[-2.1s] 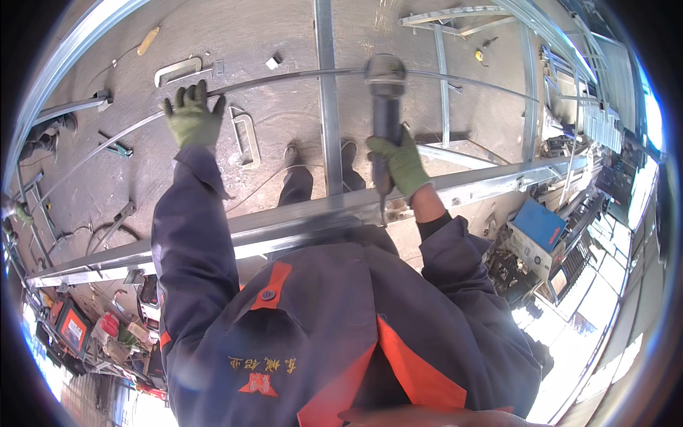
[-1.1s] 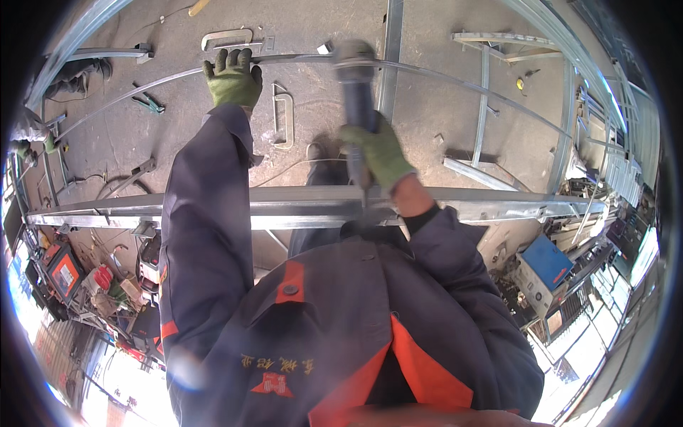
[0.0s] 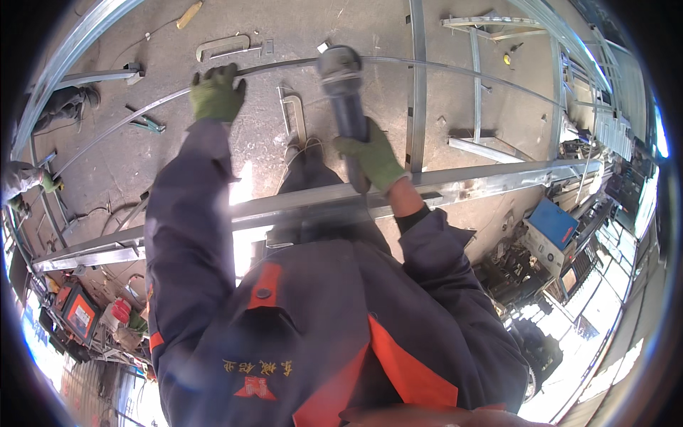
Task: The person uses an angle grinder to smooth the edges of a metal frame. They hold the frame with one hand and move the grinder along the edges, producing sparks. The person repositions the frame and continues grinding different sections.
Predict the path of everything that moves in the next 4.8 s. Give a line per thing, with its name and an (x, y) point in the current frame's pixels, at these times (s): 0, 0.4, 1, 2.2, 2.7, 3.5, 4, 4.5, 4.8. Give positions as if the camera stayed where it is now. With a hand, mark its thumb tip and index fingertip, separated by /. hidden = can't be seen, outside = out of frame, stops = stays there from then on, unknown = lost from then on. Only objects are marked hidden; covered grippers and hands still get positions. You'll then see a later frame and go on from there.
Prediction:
dark angle grinder: (347, 107) (392, 104) (370, 108) (275, 106) (223, 127) (273, 114) (194, 142) (185, 139) (206, 141)
long thin metal bar: (240, 74) (239, 75) (215, 82) (203, 84) (195, 88) (200, 84) (182, 91) (165, 98) (173, 95)
left hand: (240, 81)/(232, 68) (177, 102)/(168, 93) (183, 98)/(176, 88) (177, 100)/(168, 81) (147, 116)/(137, 112) (147, 114)/(137, 111) (146, 116)/(140, 110) (146, 117)/(142, 101) (113, 134)/(107, 121)
right hand: (339, 140)/(351, 122) (368, 130)/(380, 120) (343, 127)/(357, 122) (256, 136)/(277, 122) (217, 163)/(233, 139) (248, 136)/(269, 125) (188, 174)/(205, 154) (176, 172)/(200, 147) (188, 163)/(207, 148)

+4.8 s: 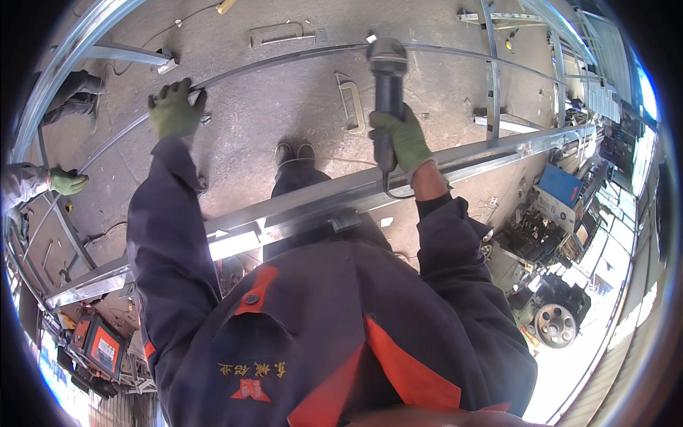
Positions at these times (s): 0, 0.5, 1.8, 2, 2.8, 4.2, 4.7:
dark angle grinder: (388, 96) (342, 93) (324, 108) (399, 86) (447, 104) (406, 198) (264, 115)
long thin metal bar: (299, 56) (297, 55) (292, 57) (301, 56) (297, 54) (281, 57) (229, 75)
left hand: (200, 95)/(189, 80) (187, 100)/(171, 98) (188, 99)/(173, 96) (187, 98)/(171, 96) (187, 98)/(170, 92) (184, 100)/(173, 87) (156, 116)/(144, 118)
right hand: (368, 116)/(377, 106) (331, 121)/(343, 108) (319, 137)/(327, 114) (386, 100)/(390, 94) (438, 112)/(430, 119) (380, 235)/(382, 218) (241, 141)/(261, 127)

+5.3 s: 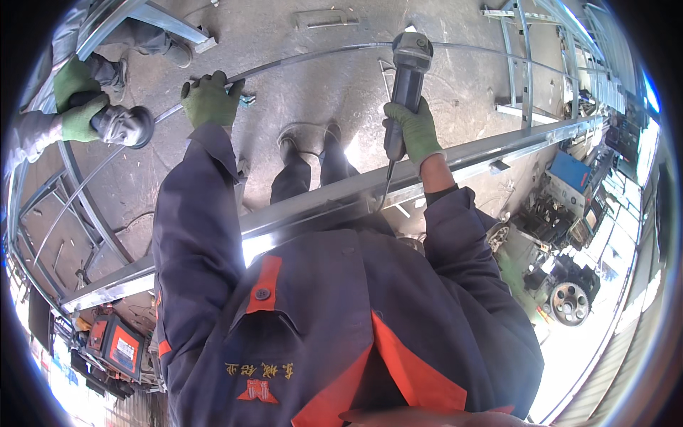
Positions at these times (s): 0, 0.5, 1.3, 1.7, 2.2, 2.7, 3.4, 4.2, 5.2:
dark angle grinder: (407, 89) (385, 91) (382, 88) (269, 116) (230, 131) (214, 145) (197, 143) (332, 100) (382, 83)
long thin metal bar: (341, 49) (339, 49) (332, 51) (324, 52) (315, 54) (300, 57) (286, 56) stops
left hand: (240, 81)/(221, 83) (240, 82)/(222, 84) (217, 94)/(203, 80) (209, 99)/(197, 80) (175, 116)/(151, 102) (169, 122)/(144, 108) (227, 212)/(222, 213) (232, 219)/(223, 219) (245, 198)/(235, 208)
right hand: (380, 107)/(391, 100) (359, 112)/(373, 104) (356, 108)/(369, 99) (266, 154)/(283, 124) (235, 168)/(248, 139) (217, 180)/(229, 151) (197, 181)/(212, 153) (321, 129)/(330, 114) (381, 110)/(384, 92)

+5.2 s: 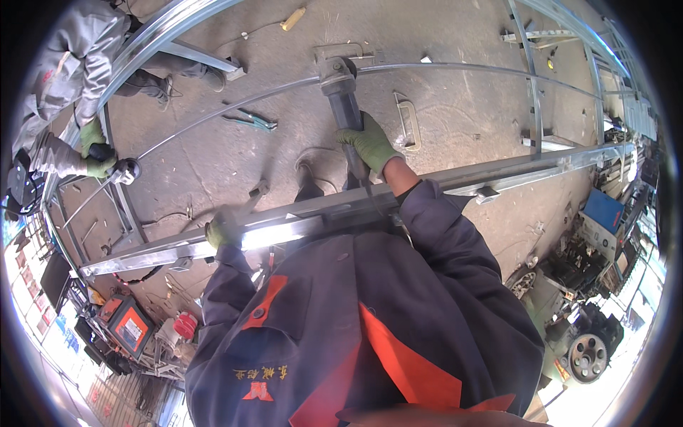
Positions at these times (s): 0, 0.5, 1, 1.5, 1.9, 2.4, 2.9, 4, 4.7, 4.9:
dark angle grinder: (345, 110) (447, 140) (440, 160) (434, 156) (439, 155) (435, 154) (436, 157) (434, 153) (439, 157) (441, 158)
left hand: (233, 205)/(229, 213) (232, 202)/(236, 210) (235, 203)/(237, 205) (245, 202)/(248, 205) (248, 199)/(250, 203) (248, 197)/(252, 200) (250, 193)/(254, 194) (243, 195)/(246, 202) stops
right hand: (340, 135)/(351, 118) (444, 146)/(434, 145) (440, 164)/(434, 153) (436, 160)/(427, 151) (437, 155)/(431, 152) (438, 146)/(431, 151) (438, 141)/(440, 157) (427, 151)/(423, 156) (433, 160)/(425, 160) (434, 162)/(428, 160)

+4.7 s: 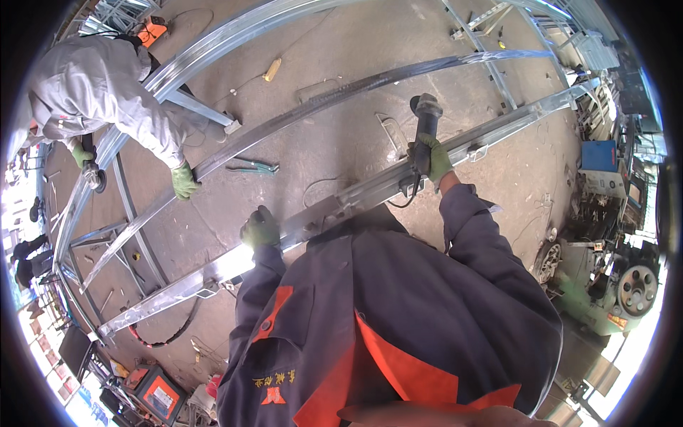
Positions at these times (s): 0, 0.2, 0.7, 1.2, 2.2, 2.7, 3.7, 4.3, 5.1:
dark angle grinder: (425, 132) (426, 133) (422, 133) (376, 98) (397, 96) (352, 113) (466, 76) (500, 85) (514, 89)
long thin metal bar: (326, 101) (326, 101) (326, 101) (341, 87) (345, 97) (339, 99) (367, 90) (377, 95) (374, 84)
left hand: (261, 207)/(264, 219) (263, 208)/(264, 219) (281, 128)/(260, 108) (272, 115)/(263, 116) (278, 126)/(270, 126) (279, 126)/(270, 126) (278, 127)/(265, 119) (351, 102)/(346, 91) (349, 96)/(344, 95)
right hand: (420, 135)/(415, 139) (422, 137)/(417, 140) (416, 146)/(414, 146) (379, 118)/(382, 108) (391, 111)/(399, 104) (355, 132)/(362, 119) (458, 82)/(461, 83) (503, 93)/(489, 90) (514, 102)/(510, 99)

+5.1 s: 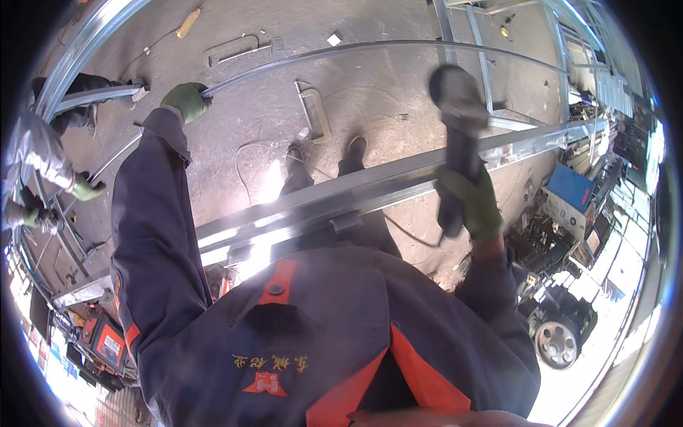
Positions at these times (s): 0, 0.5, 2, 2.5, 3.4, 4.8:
dark angle grinder: (460, 144) (369, 94) (458, 80) (470, 81) (403, 85) (502, 85)
long thin metal bar: (261, 68) (264, 72) (275, 69) (298, 62) (293, 62) (372, 46)
left hand: (206, 101)/(206, 95) (206, 104)/(206, 99) (218, 102)/(216, 90) (301, 68)/(286, 68) (305, 67)/(292, 65) (431, 54)/(413, 43)
right hand: (445, 173)/(445, 155) (355, 118)/(364, 104) (444, 89)/(448, 84) (457, 88)/(459, 87) (400, 105)/(404, 93) (502, 97)/(496, 90)

